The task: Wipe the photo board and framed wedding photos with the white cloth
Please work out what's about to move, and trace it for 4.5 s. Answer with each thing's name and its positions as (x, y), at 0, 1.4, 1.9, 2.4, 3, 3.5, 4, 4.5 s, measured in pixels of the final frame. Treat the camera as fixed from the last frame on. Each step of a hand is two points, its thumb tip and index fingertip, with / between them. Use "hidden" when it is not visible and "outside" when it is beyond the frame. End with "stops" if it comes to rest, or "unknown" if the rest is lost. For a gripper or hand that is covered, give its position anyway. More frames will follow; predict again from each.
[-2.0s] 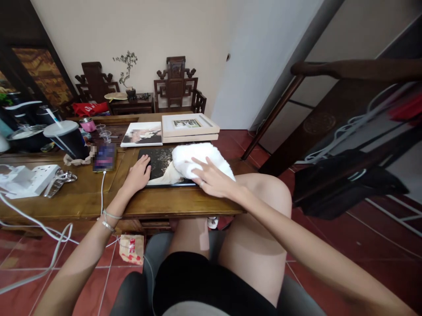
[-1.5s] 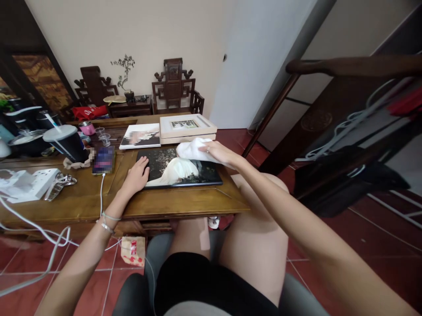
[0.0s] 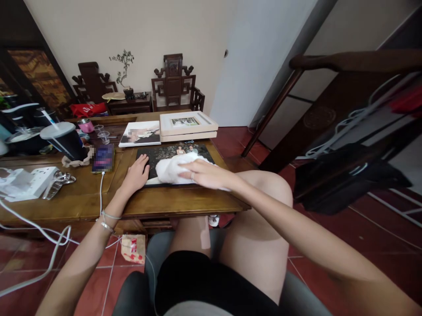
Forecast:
white fluffy cloth: (180, 169) (165, 169) (190, 150) (194, 161) (198, 176) (196, 143) (204, 174) (187, 154)
left hand: (148, 166)/(150, 158) (137, 154)/(142, 149) (149, 166)/(149, 158) stops
right hand: (179, 173)/(174, 176) (157, 184)/(152, 185) (179, 145)/(177, 147) unknown

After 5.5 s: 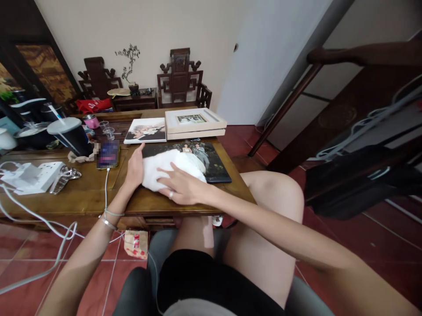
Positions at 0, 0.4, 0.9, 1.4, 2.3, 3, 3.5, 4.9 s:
white fluffy cloth: (172, 170) (191, 155) (165, 145) (210, 158) (176, 115) (299, 114) (216, 160) (212, 167)
large wedding photo board with white back and gold stand: (185, 162) (185, 162) (185, 162) (185, 162) (159, 132) (184, 152) (178, 165) (180, 165)
left hand: (139, 149)/(146, 143) (157, 163)/(158, 156) (156, 165)/(157, 157) (156, 164)/(159, 155) (123, 133)/(126, 122) (140, 148)/(143, 156) (150, 160)/(148, 165) (154, 165)/(153, 161)
right hand: (161, 190)/(158, 189) (184, 153)/(187, 164) (159, 142)/(159, 146) (201, 171)/(203, 177) (177, 143)/(171, 118) (300, 110)/(305, 104) (223, 177)/(205, 175) (220, 185)/(207, 187)

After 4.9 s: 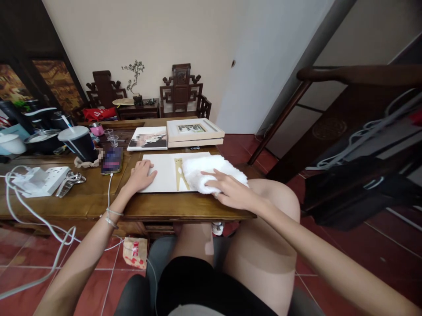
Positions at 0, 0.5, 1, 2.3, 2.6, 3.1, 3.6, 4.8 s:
white fluffy cloth: (211, 174) (206, 161) (214, 173) (201, 150) (211, 175) (200, 153) (198, 178) (177, 164)
right hand: (218, 192)/(206, 193) (204, 175)/(194, 173) (216, 179)/(206, 182) (200, 159)/(191, 156) (216, 197)/(207, 198) (192, 163)/(183, 160) (199, 191)/(190, 195) (170, 184)/(162, 178)

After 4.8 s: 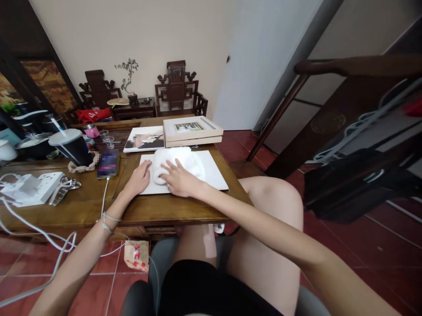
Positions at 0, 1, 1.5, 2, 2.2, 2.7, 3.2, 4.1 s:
white fluffy cloth: (176, 165) (169, 180) (155, 153) (202, 153) (210, 172) (201, 152) (216, 180) (218, 182)
left hand: (149, 171)/(153, 163) (140, 159)/(145, 156) (152, 172)/(154, 166) stops
right hand: (169, 187)/(160, 180) (169, 194)/(162, 195) (140, 157)/(142, 153) (201, 160)/(193, 162) (215, 193)/(206, 196) (200, 152)/(192, 150) (222, 197)/(211, 198) (223, 199)/(210, 202)

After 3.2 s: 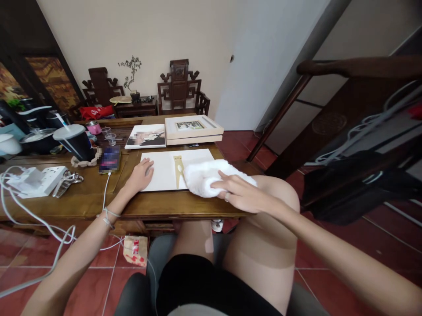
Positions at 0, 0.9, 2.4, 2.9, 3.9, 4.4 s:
white fluffy cloth: (214, 177) (216, 179) (184, 170) (174, 155) (163, 165) (176, 154)
left hand: (153, 169)/(155, 163) (153, 168)/(155, 163) (151, 168)/(155, 162) (151, 168)/(155, 161) (134, 154)/(140, 151) (153, 169)/(157, 162)
right hand: (220, 193)/(209, 194) (220, 196)/(208, 198) (177, 187)/(170, 186) (164, 167)/(158, 164) (153, 182)/(145, 179) (170, 155)/(163, 158)

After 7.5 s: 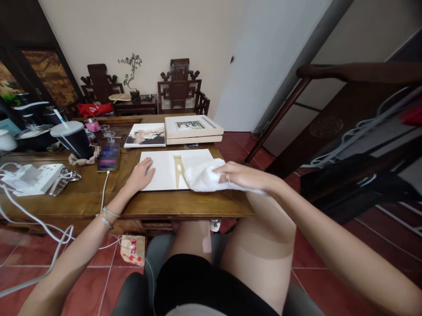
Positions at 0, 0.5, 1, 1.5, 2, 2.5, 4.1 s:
white fluffy cloth: (210, 176) (203, 155) (205, 165) (193, 175) (182, 155) (179, 180) (172, 150)
right hand: (219, 177)/(211, 177) (199, 171)/(194, 172) (200, 163)/(193, 167) (188, 193)/(179, 194) (174, 165)/(166, 165) (180, 189)/(173, 193) (163, 145)/(164, 147)

